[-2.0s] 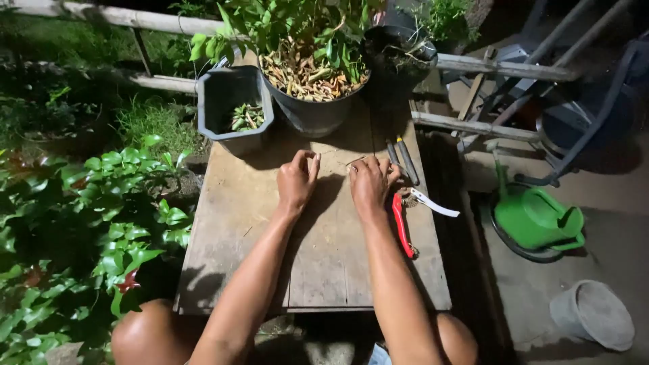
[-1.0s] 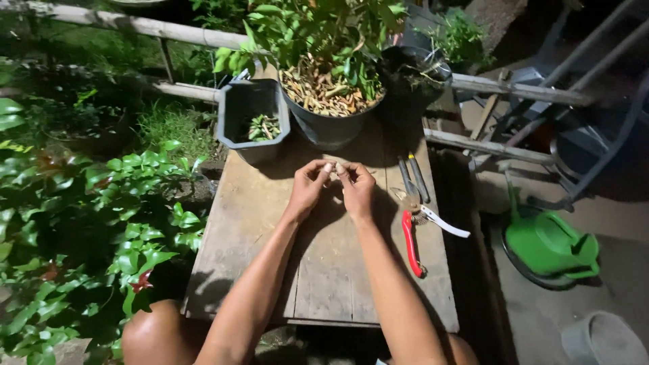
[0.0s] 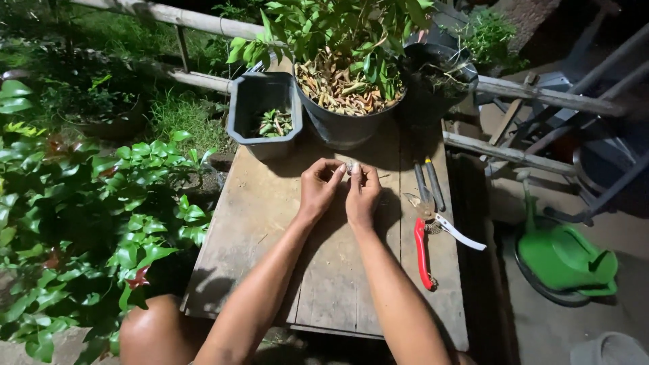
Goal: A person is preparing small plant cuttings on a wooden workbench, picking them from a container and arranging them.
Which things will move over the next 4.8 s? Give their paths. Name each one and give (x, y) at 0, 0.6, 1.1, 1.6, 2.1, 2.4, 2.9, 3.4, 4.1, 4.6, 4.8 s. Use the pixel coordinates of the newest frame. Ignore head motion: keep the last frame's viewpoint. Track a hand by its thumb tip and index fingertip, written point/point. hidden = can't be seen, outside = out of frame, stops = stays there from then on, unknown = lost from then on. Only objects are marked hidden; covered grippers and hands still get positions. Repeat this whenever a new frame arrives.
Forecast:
left hand: (346, 167)/(345, 163) (341, 164)/(345, 164) (342, 166)/(342, 171) (338, 166)/(338, 169) (340, 166)/(342, 173) (339, 166)/(340, 177) (337, 164)/(339, 171) (339, 162)/(343, 172) (346, 168)/(349, 165) (341, 163)/(342, 158) (340, 166)/(340, 164)
right hand: (358, 165)/(354, 167) (353, 167)/(353, 163) (349, 167)/(350, 162) (344, 168)/(342, 162) (347, 168)/(346, 160) (352, 166)/(349, 160) (343, 166)/(342, 159) (349, 161)/(343, 160) (354, 165)/(356, 155) (344, 165)/(341, 168) (345, 165)/(345, 163)

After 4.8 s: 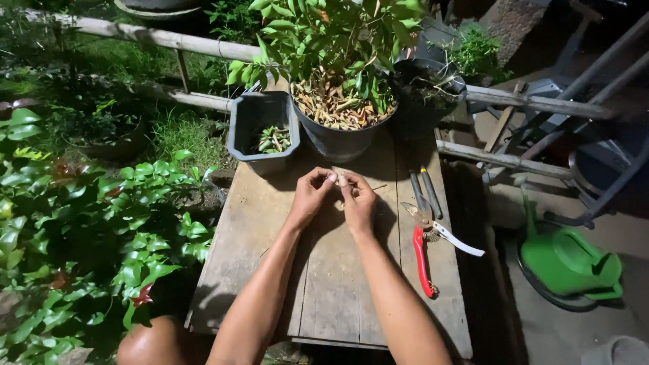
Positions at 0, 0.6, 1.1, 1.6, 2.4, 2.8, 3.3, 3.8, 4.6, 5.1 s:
left hand: (337, 178)/(338, 175) (341, 185)/(342, 182) (339, 189)/(341, 188) (339, 189)/(340, 188) (340, 184)/(339, 184) (327, 174)/(329, 173) (343, 187)/(343, 185) (341, 193)/(342, 190) (346, 190)/(345, 191) (344, 189)/(341, 190)
right hand: (343, 177)/(342, 175) (343, 178)/(343, 174) (342, 185)/(344, 175) (342, 187)/(347, 173) (345, 180)/(364, 168) (338, 183)/(337, 178) (343, 178)/(336, 184) (345, 182)/(344, 178) (351, 183)/(372, 174) (354, 183)/(377, 175)

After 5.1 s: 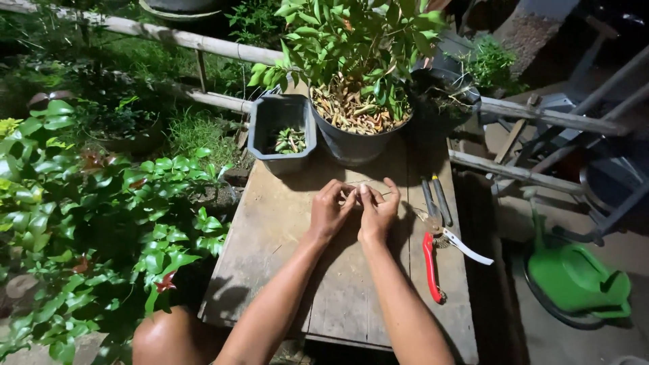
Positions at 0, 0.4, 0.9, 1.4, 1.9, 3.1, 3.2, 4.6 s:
right hand: (365, 187)/(388, 180) (362, 188)/(384, 178) (367, 186)/(387, 182) (365, 183)/(366, 179) (365, 185)/(367, 181) (364, 186)/(363, 186) stops

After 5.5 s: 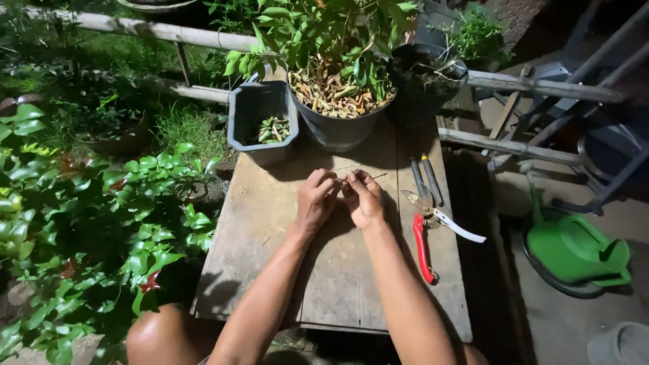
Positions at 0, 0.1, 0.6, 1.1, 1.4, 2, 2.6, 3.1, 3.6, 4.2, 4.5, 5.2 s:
right hand: (350, 172)/(353, 172) (351, 172)/(354, 172) (354, 171)/(354, 172) (352, 169)/(349, 169) (351, 171)/(344, 169) (349, 171)/(345, 162) (351, 170)/(345, 162) (355, 167)/(346, 163) (360, 165)/(350, 162) (354, 169)/(356, 167) (356, 169)/(359, 167) (362, 166)/(363, 165)

